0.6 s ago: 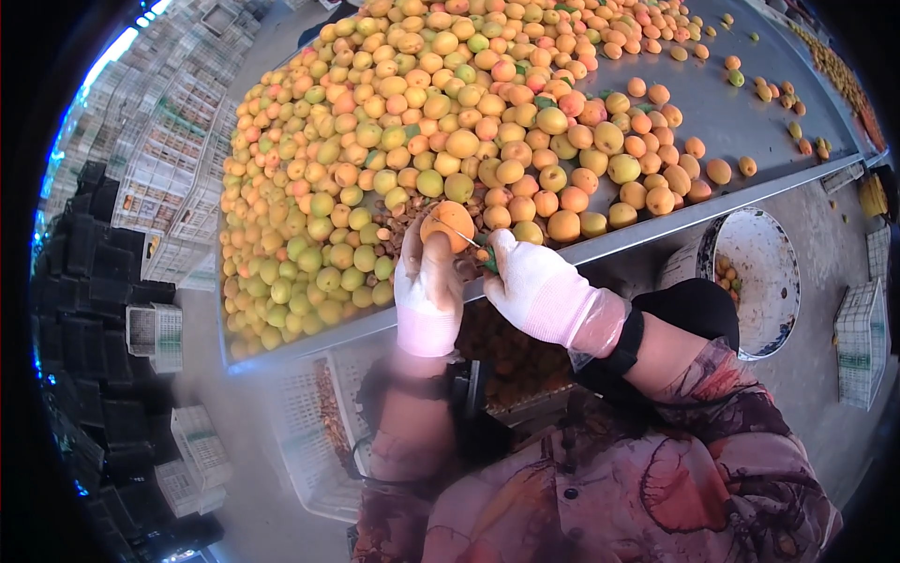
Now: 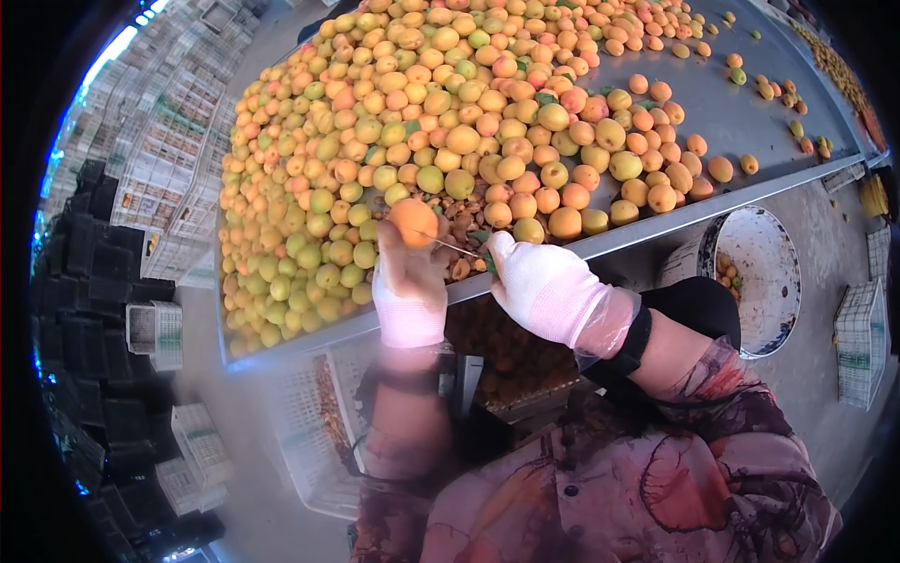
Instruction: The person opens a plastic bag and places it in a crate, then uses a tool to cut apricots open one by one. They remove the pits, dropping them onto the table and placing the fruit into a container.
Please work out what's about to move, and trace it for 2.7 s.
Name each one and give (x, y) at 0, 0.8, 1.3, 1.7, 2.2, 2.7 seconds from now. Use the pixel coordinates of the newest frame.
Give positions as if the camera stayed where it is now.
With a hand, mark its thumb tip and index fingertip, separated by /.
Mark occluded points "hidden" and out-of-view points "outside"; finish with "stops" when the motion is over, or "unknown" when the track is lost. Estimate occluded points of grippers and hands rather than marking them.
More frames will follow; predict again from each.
curved knife with green handle: (480, 256) (492, 197) (494, 201) (527, 194) (497, 213) (502, 213)
orange apricot: (412, 224) (470, 240) (463, 242) (510, 229) (493, 263) (495, 253)
orange apricot half: hidden hidden (443, 238) (454, 275) hidden hidden
left hand: (367, 224)/(415, 204) (480, 249)/(461, 209) (399, 236)/(445, 211) (425, 254)/(468, 245) (507, 287)/(480, 251) (509, 280)/(479, 268)
right hand: (499, 275)/(510, 259) (475, 219)/(472, 222) (478, 231)/(477, 225) (527, 192)/(513, 225) (490, 226)/(482, 241) (494, 218)/(485, 248)

